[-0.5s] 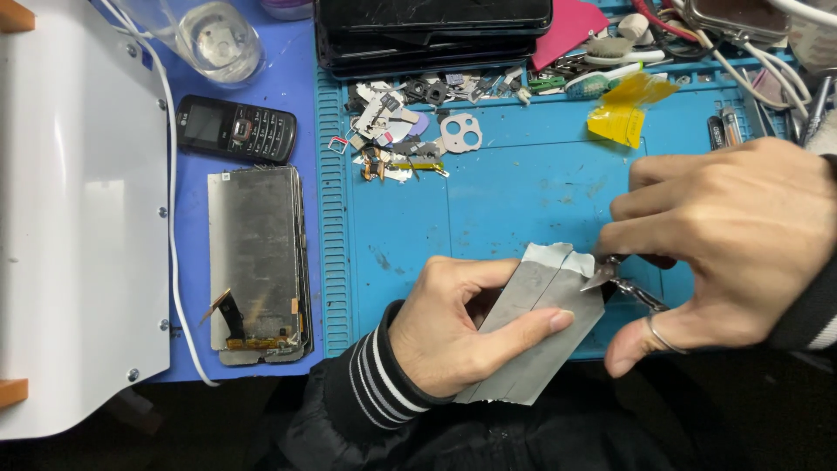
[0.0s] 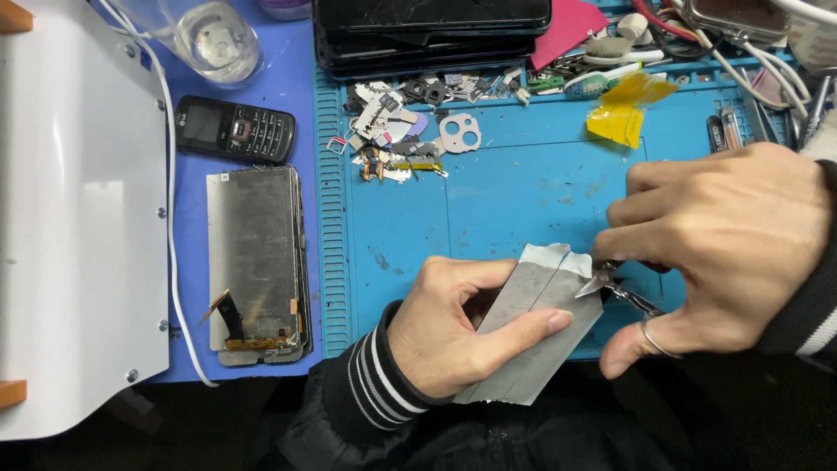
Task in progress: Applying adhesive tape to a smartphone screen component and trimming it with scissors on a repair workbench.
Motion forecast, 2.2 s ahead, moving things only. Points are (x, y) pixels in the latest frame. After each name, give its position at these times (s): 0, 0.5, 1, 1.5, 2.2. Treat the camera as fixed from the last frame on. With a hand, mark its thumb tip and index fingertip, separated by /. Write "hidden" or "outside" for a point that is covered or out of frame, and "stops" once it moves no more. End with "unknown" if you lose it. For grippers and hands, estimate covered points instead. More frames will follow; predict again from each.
small metal scissors: (615, 285) (605, 289) (658, 262) (607, 288) (608, 274)
right hand: (610, 378)/(631, 265) (600, 380)/(618, 261) (644, 357)/(638, 248) (604, 380)/(623, 264) (615, 369)/(632, 266)

